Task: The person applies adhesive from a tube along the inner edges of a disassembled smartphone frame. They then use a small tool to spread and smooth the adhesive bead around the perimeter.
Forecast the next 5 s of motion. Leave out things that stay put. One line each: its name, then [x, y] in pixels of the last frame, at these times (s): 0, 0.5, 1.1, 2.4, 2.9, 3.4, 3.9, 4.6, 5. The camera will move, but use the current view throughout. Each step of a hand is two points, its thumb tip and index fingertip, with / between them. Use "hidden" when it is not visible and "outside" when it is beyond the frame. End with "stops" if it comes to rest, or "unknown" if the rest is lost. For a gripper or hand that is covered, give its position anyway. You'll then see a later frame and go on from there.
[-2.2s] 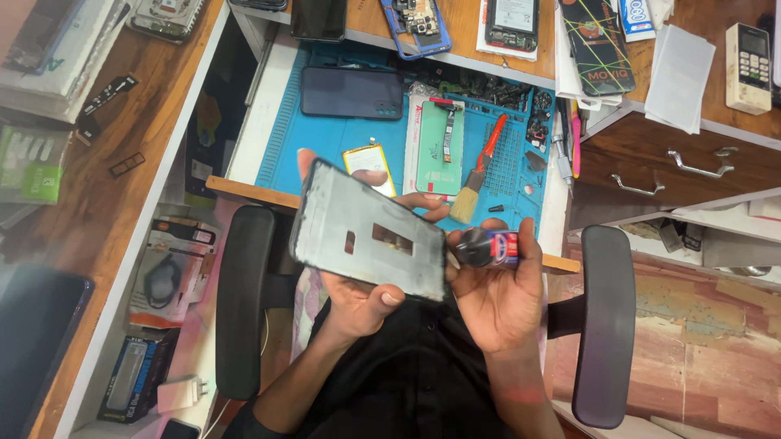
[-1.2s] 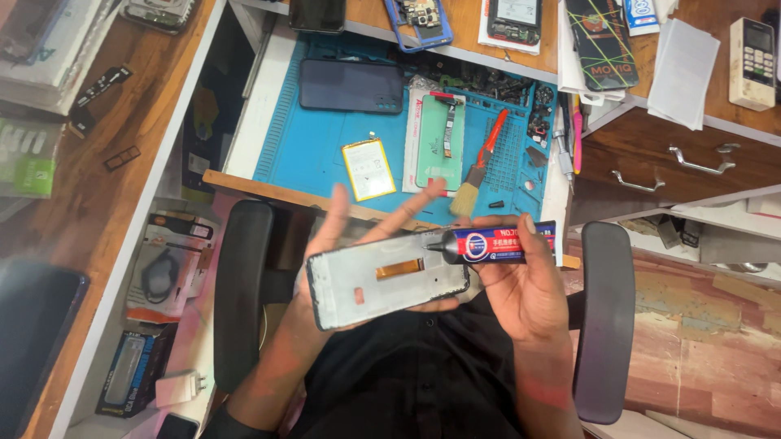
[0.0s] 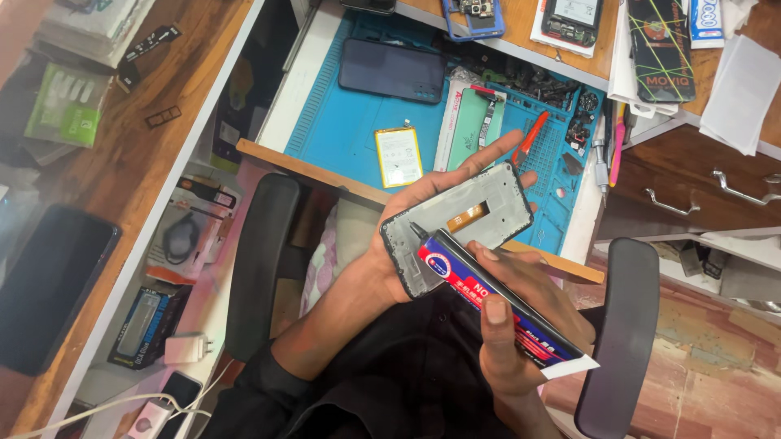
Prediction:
right hand: [489, 293]/[490, 256] [477, 295]/[477, 250] [482, 290]/[481, 249] [482, 291]/[483, 250] [484, 288]/[484, 249] [489, 286]/[488, 246] [492, 282]/[494, 242] [497, 279]/[500, 239] [496, 283]/[494, 246]

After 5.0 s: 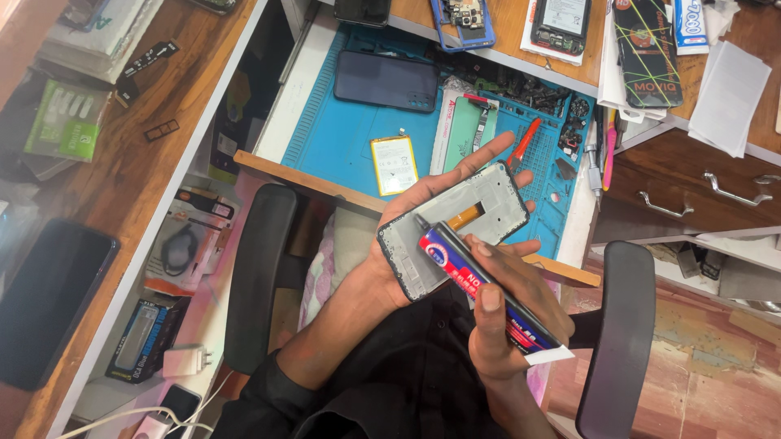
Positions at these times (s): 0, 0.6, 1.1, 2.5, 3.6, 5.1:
blue and red adhesive tube: [488, 289] [494, 284] [497, 286] [508, 279] [509, 280] [516, 273]
right hand: [488, 284]/[485, 249] [495, 277]/[494, 242] [498, 279]/[497, 243] [509, 270]/[508, 237] [512, 272]/[511, 238] [519, 264]/[519, 233]

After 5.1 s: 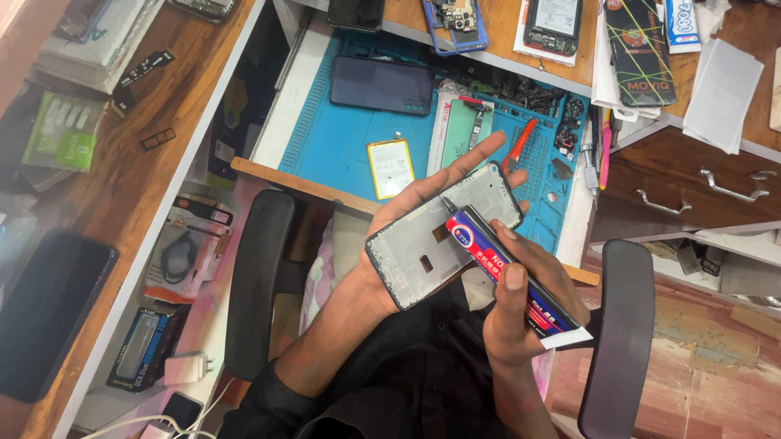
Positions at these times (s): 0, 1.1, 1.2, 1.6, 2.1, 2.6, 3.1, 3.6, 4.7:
blue and red adhesive tube: [510, 272] [514, 271] [512, 271] [514, 268] [517, 268] [518, 266] [518, 267] [522, 262] [523, 254]
right hand: [513, 263]/[512, 233] [516, 259]/[514, 232] [515, 260]/[511, 231] [515, 257]/[512, 229] [520, 256]/[516, 228] [519, 257]/[516, 229] [522, 256]/[518, 229] [524, 251]/[523, 225] [527, 242]/[524, 219]

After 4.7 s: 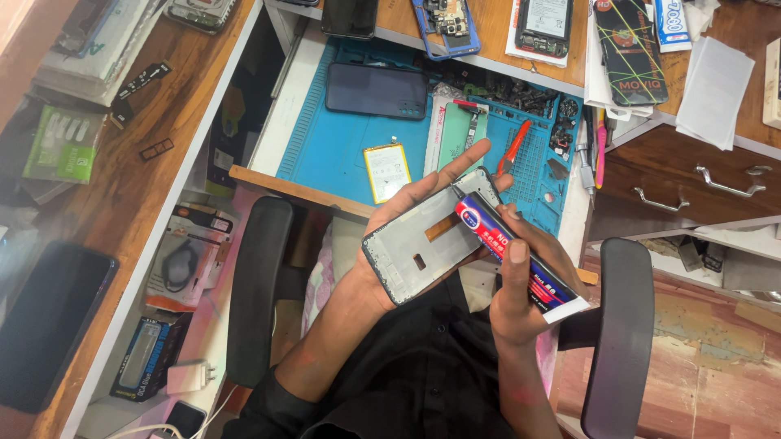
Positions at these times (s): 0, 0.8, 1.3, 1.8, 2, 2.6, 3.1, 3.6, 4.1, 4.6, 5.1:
silver smartphone frame with black rim: [434, 234] [434, 237] [434, 239] [433, 240] [433, 240] [432, 241] [433, 241] [432, 243] [432, 243] [432, 244] [447, 312]
blue and red adhesive tube: [515, 254] [516, 257] [521, 257] [521, 257] [521, 257] [521, 256] [527, 254] [524, 256] [529, 254] [528, 258] [530, 221]
left hand: [427, 174]/[485, 146] [430, 175]/[486, 148] [428, 177]/[483, 150] [428, 178]/[479, 148] [428, 179]/[474, 150] [427, 179]/[483, 154] [426, 179]/[483, 155] [428, 178]/[483, 153] [426, 182]/[480, 159] [424, 182]/[478, 153] [444, 240]/[493, 222]
right hand: [518, 242]/[515, 219] [520, 246]/[515, 220] [524, 247]/[521, 222] [524, 245]/[521, 222] [525, 246]/[521, 223] [525, 247]/[522, 223] [528, 245]/[525, 219] [527, 246]/[525, 220] [532, 245]/[529, 219] [544, 253]/[533, 239] [595, 250]/[539, 224]

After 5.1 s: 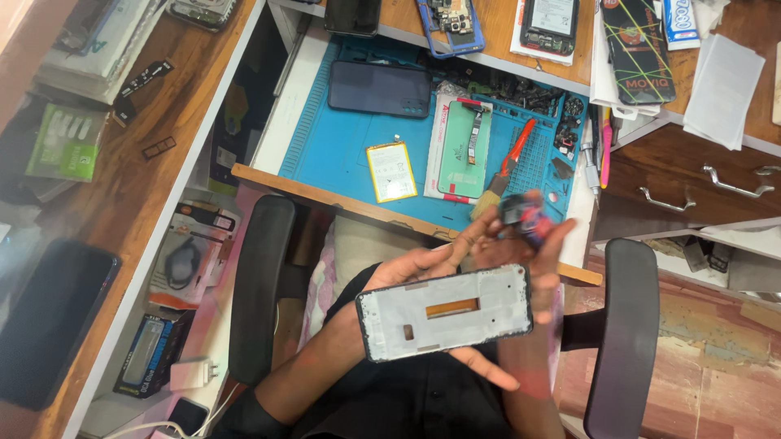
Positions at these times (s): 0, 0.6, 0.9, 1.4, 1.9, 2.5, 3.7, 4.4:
silver smartphone frame with black rim: [444, 313] [338, 212] [359, 199] [389, 225] [397, 247] [395, 259] [399, 269] [399, 269]
blue and red adhesive tube: [527, 221] [358, 137] [380, 134] [416, 154] [422, 169] [424, 176] [433, 187] [432, 187]
small thin dark tool: [444, 234] [444, 234] [449, 227] hidden hidden hidden [525, 231] [521, 239]
left hand: [441, 241]/[490, 222] [299, 159]/[372, 105] [339, 143]/[394, 109] [361, 162]/[427, 123] [374, 189]/[421, 138] [369, 193]/[425, 143] [375, 206]/[432, 151] [375, 209]/[430, 151]
right hand: [592, 249]/[536, 223] [518, 193]/[523, 180] [457, 223]/[450, 211] [456, 221]/[450, 193] [538, 210]/[541, 195] [542, 236]/[529, 218] [523, 247]/[525, 223] [534, 252]/[531, 233]

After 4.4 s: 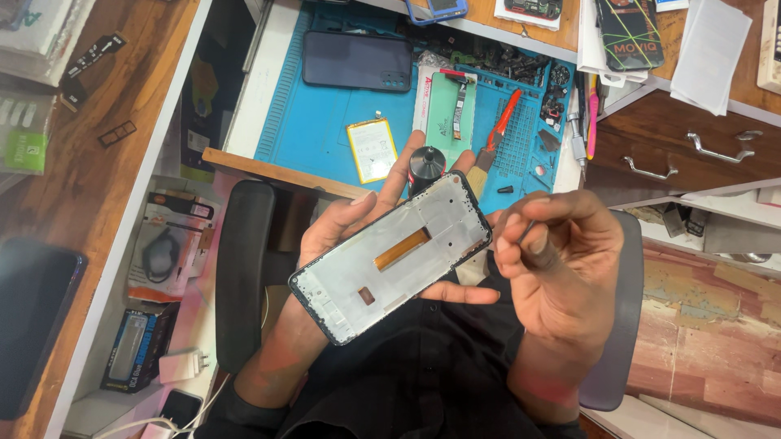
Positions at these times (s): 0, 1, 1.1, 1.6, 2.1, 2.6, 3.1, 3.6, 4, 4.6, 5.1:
silver smartphone frame with black rim: [390, 257] [406, 297] [406, 298] [406, 302] [405, 297] [396, 303] [398, 308] [397, 314] stops
blue and red adhesive tube: [426, 168] [447, 211] [446, 210] [443, 214] [440, 213] [444, 210] [448, 215] stops
small thin dark tool: [525, 227] hidden hidden [454, 231] [450, 226] [445, 234] [445, 239] [448, 242] [449, 240] [449, 238] [444, 242]
left hand: [363, 194]/[423, 128] [400, 256]/[455, 192] [399, 255]/[455, 191] [401, 264]/[449, 194] [387, 316]/[425, 254] [370, 319]/[400, 260] [378, 320]/[415, 264] [395, 286]/[456, 194] [383, 283]/[447, 191] [381, 283]/[453, 189] [376, 282]/[450, 186]
right hand: [536, 237]/[532, 216] [493, 210]/[475, 191] [493, 214]/[474, 193] [494, 232]/[464, 188] [507, 240]/[462, 187] [488, 223]/[471, 209] [487, 243]/[471, 227] [484, 249]/[474, 227] [487, 242]/[479, 222] [482, 239]/[474, 217] [486, 245]/[474, 227]

